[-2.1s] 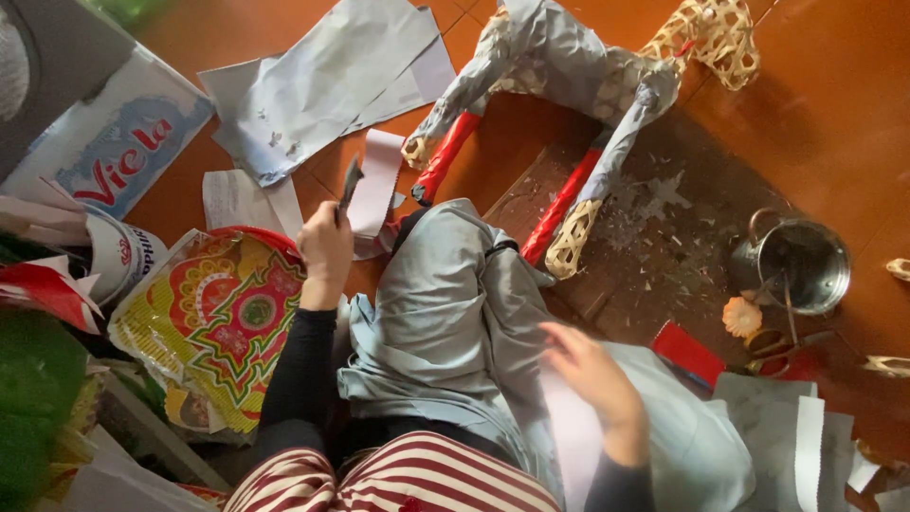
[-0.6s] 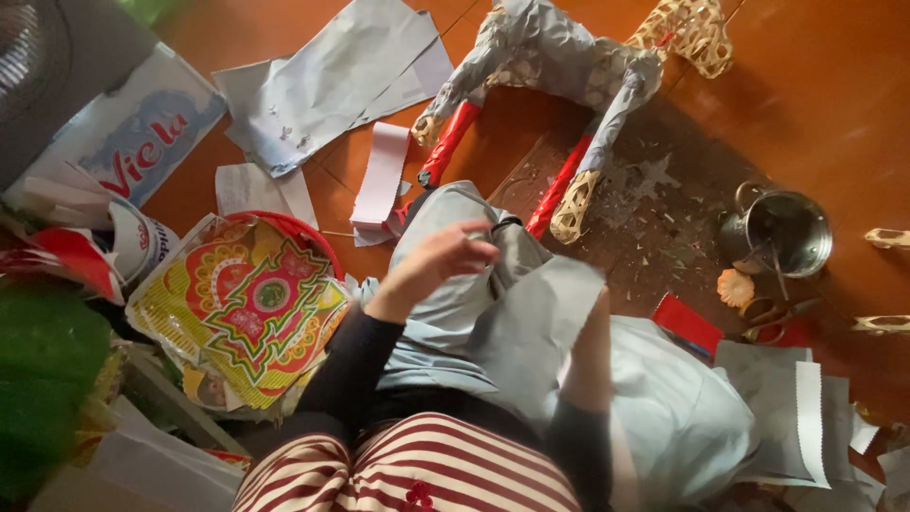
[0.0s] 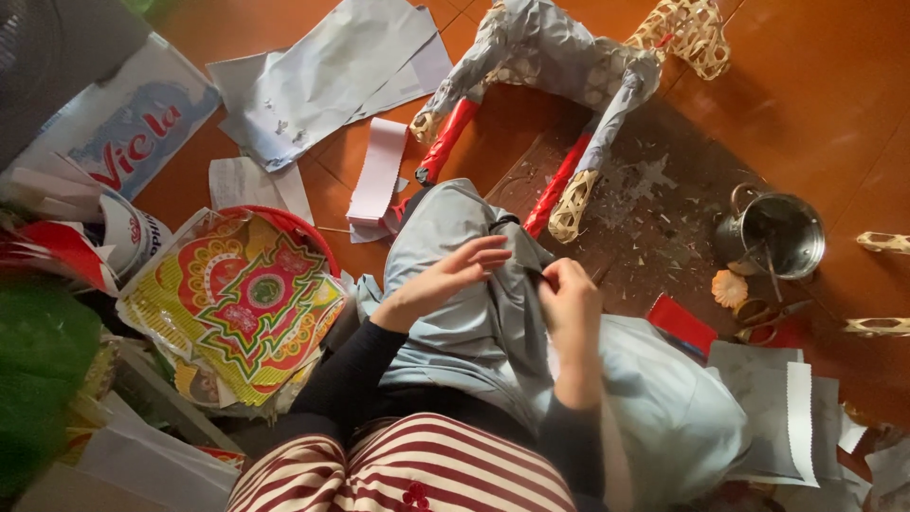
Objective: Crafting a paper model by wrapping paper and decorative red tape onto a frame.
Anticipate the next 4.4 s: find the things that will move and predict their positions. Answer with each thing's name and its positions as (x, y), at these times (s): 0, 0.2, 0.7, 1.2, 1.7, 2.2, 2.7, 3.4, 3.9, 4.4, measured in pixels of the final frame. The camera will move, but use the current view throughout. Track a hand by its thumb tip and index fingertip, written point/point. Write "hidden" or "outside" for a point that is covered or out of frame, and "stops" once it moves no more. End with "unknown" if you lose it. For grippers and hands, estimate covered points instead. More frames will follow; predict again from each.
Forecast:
black paper square with grey back: (523, 306) (518, 299) (521, 266) (526, 258) (531, 244) (532, 260) (570, 266) (585, 262) (580, 267) (577, 271)
black paper square with grey back: hidden hidden hidden hidden hidden (482, 270) (390, 190) (365, 180) (380, 182) (380, 182)
left hand: (480, 264)/(504, 242) (510, 296)/(525, 261) (477, 252)/(486, 249) (479, 247)/(494, 246) (477, 252)/(482, 223) (473, 262)/(484, 256) (359, 196)/(353, 178) (381, 182)/(349, 145) (419, 128)/(406, 118) (433, 37)/outside
right hand: (539, 279)/(546, 277) (518, 289)/(520, 279) (559, 502)/(520, 502) (463, 315)/(478, 294) (490, 282)/(498, 280) (490, 290)/(499, 286) (583, 269)/(592, 256) (586, 263)/(595, 253) (586, 267)/(596, 253) (585, 270)/(592, 261)

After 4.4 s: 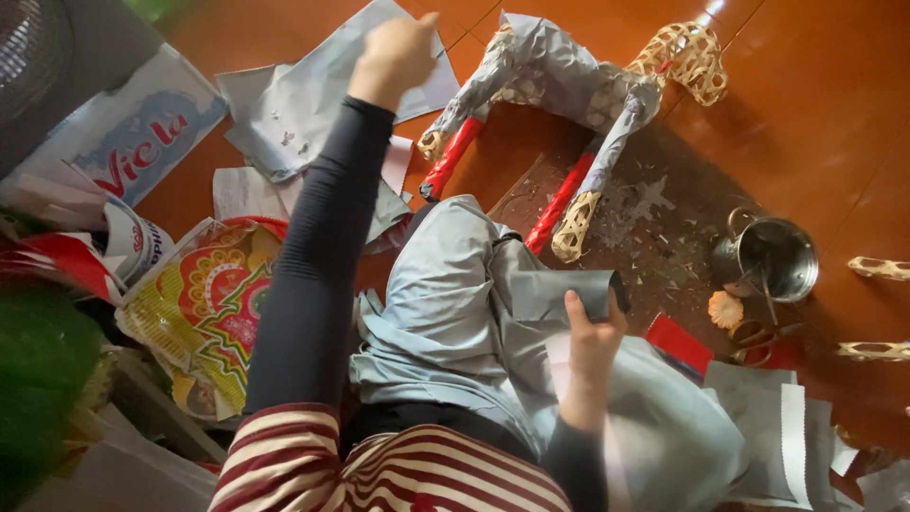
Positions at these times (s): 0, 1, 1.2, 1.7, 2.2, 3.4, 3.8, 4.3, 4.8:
paper-covered bamboo horse frame: (573, 82) (573, 82) (573, 82) (573, 82) (573, 82) (605, 78) (601, 77) (609, 84) (604, 87)
black paper square with grey back: (566, 294) (562, 317) (530, 318) (546, 282) (569, 269) (571, 262) (567, 273) (574, 289) (577, 293)
left hand: (418, 60)/(431, 21) (540, 310)/(552, 291) (515, 286)/(527, 291) (513, 255)/(525, 269) (544, 245)/(569, 259) (587, 253)/(554, 217) (593, 248)/(573, 222) (602, 260)/(589, 229) (593, 265)/(584, 232)
right hand: (573, 294)/(580, 284) (559, 285)/(548, 283) (560, 284)/(566, 275) (591, 293)/(596, 284) (582, 304)/(596, 288) (587, 262)/(590, 267) (585, 252)/(586, 260) (603, 269)/(596, 262) (530, 325)/(528, 301)

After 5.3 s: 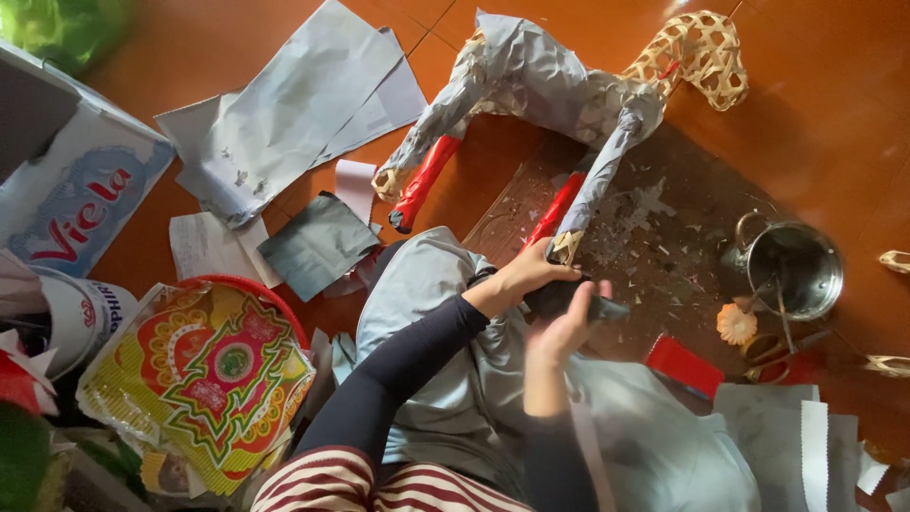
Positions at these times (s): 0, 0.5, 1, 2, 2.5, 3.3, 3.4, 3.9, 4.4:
paper-covered bamboo horse frame: (559, 94) (561, 92) (566, 85) (557, 90) (559, 94) (605, 174) (615, 191) (632, 213) (665, 91)
black paper square with grey back: (566, 299) (551, 292) (547, 293) (543, 286) (543, 289) (557, 286) (566, 285) (587, 281) (598, 279)
red paper strip with white back: (587, 441) (587, 441) (587, 441) (587, 441) (583, 432) (601, 372) (628, 372) (738, 371) (844, 439)
left hand: (579, 272)/(575, 255) (578, 258)/(585, 253) (567, 242)/(579, 245) (575, 267)/(571, 252) (575, 269)/(575, 254) (587, 270)/(600, 232) (595, 268)/(605, 235) (609, 266)/(612, 256) (615, 267)/(621, 249)
right hand: (588, 286)/(601, 275) (600, 242)/(612, 225) (562, 208)/(600, 180) (555, 384)/(562, 367) (596, 376)/(597, 367) (608, 353)/(625, 330) (630, 373)/(649, 351) (624, 377)/(651, 361) (815, 429)/(811, 433)

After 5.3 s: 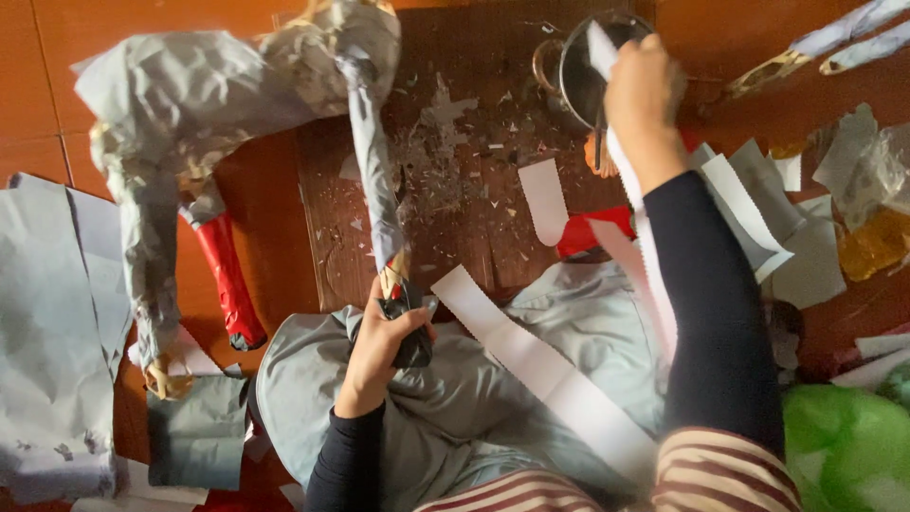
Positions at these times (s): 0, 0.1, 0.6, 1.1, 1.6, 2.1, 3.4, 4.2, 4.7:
paper-covered bamboo horse frame: (242, 88) (241, 81) (246, 123) (244, 208) (358, 261) (358, 261) (363, 276) (370, 264) (370, 262)
black paper square with grey back: (411, 334) (410, 328) (400, 345) (395, 372) (397, 406) stops
red paper strip with white back: (636, 213) (606, 173) (557, 158) (465, 297) (449, 315) (462, 302) (446, 301) (430, 271) (339, 304)
red paper strip with white back: (626, 256) (590, 331) stops
left hand: (424, 308)/(409, 268) (424, 309)/(411, 264) (416, 304)/(404, 272) (353, 283)/(365, 272) (359, 344)/(364, 340) (353, 340)/(363, 340) (399, 344)/(370, 316) (308, 342)/(280, 344) (316, 303)/(309, 298)
right hand: (613, 62)/(620, 61) (592, 79)/(598, 78) (562, 121)/(547, 101) (413, 340)/(394, 318) (413, 366)/(401, 348) (431, 338)/(432, 321) (386, 313)/(378, 303) (377, 320)/(370, 305) (369, 329)/(384, 291)

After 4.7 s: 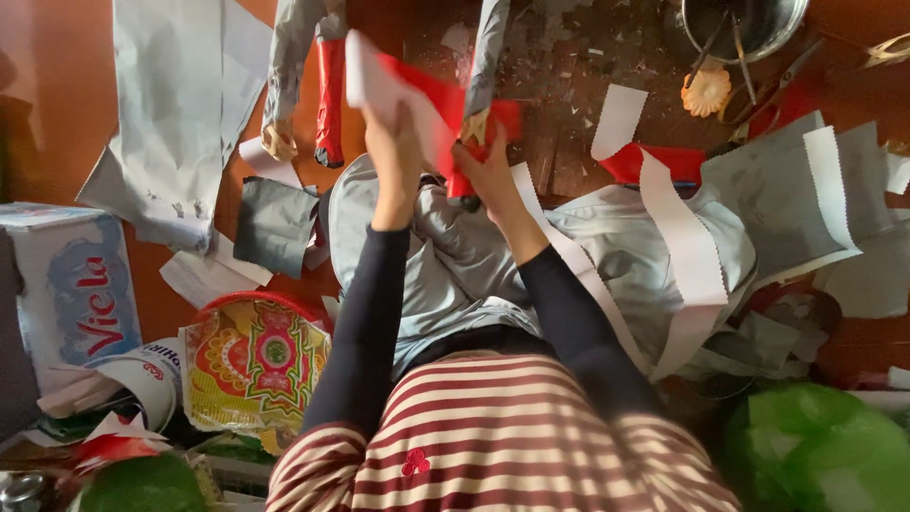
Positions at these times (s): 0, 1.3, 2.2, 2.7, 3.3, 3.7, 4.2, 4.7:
paper-covered bamboo horse frame: (486, 57) outside outside outside outside outside outside outside
red paper strip with white back: (434, 111) (527, 109) (480, 142) (517, 100) (479, 120) (477, 128) (500, 87) (494, 89)
left hand: (411, 105)/(404, 99) (486, 171)/(456, 122) (443, 130)/(445, 127) (509, 123)/(498, 64) (482, 141)/(454, 94) (492, 142)/(442, 64) (497, 105)/(498, 41) (486, 113)/(466, 96)
right hand: (454, 150)/(478, 119) (465, 127)/(458, 123) (467, 140)/(467, 125) (499, 125)/(486, 135) (480, 92)/(458, 109) (492, 84)/(469, 94) (487, 99)/(483, 100) (503, 106)/(492, 128)

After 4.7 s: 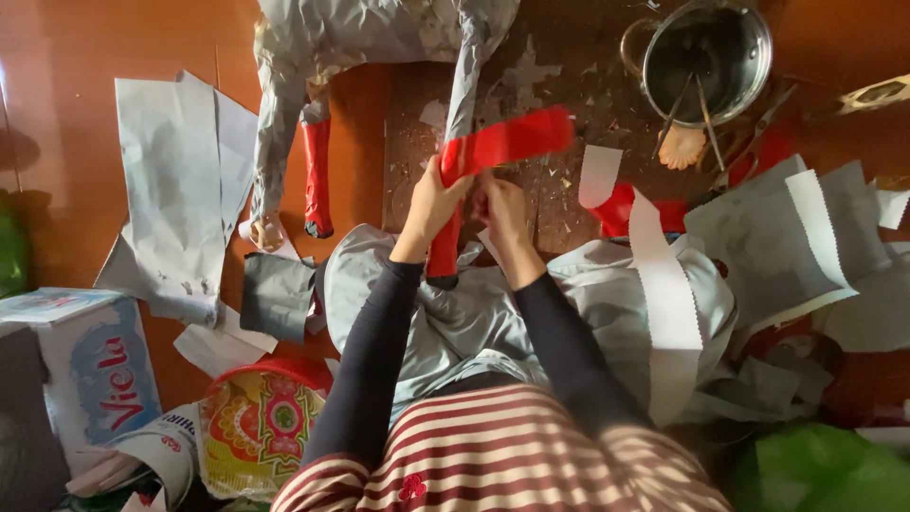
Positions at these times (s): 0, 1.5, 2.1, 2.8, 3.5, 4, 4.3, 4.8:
paper-covered bamboo horse frame: (377, 31) (369, 21) (365, 24) (365, 8) (355, 18) (355, 32) (351, 33) (343, 28)
red paper strip with white back: (476, 154) (468, 126) (451, 201) (451, 206) (447, 190) (449, 195) (451, 198) (443, 195)
thin glue stick: (673, 114) (673, 114) (673, 114) (693, 96) (624, 127) (462, 152) (498, 113) (700, 139)
left hand: (470, 176)/(451, 161) (462, 132)/(449, 112) (472, 166)/(444, 108) (460, 88)/(458, 69) (428, 83)/(432, 57) (441, 131)/(432, 78) (445, 126)/(435, 72) (415, 97)/(411, 55)
right hand: (486, 167)/(478, 187) (486, 128)/(480, 137) (451, 92)/(443, 108) (656, 130)/(681, 104) (608, 171)/(591, 163) (511, 186)/(500, 166) (531, 156)/(523, 134) (546, 118)/(531, 115)

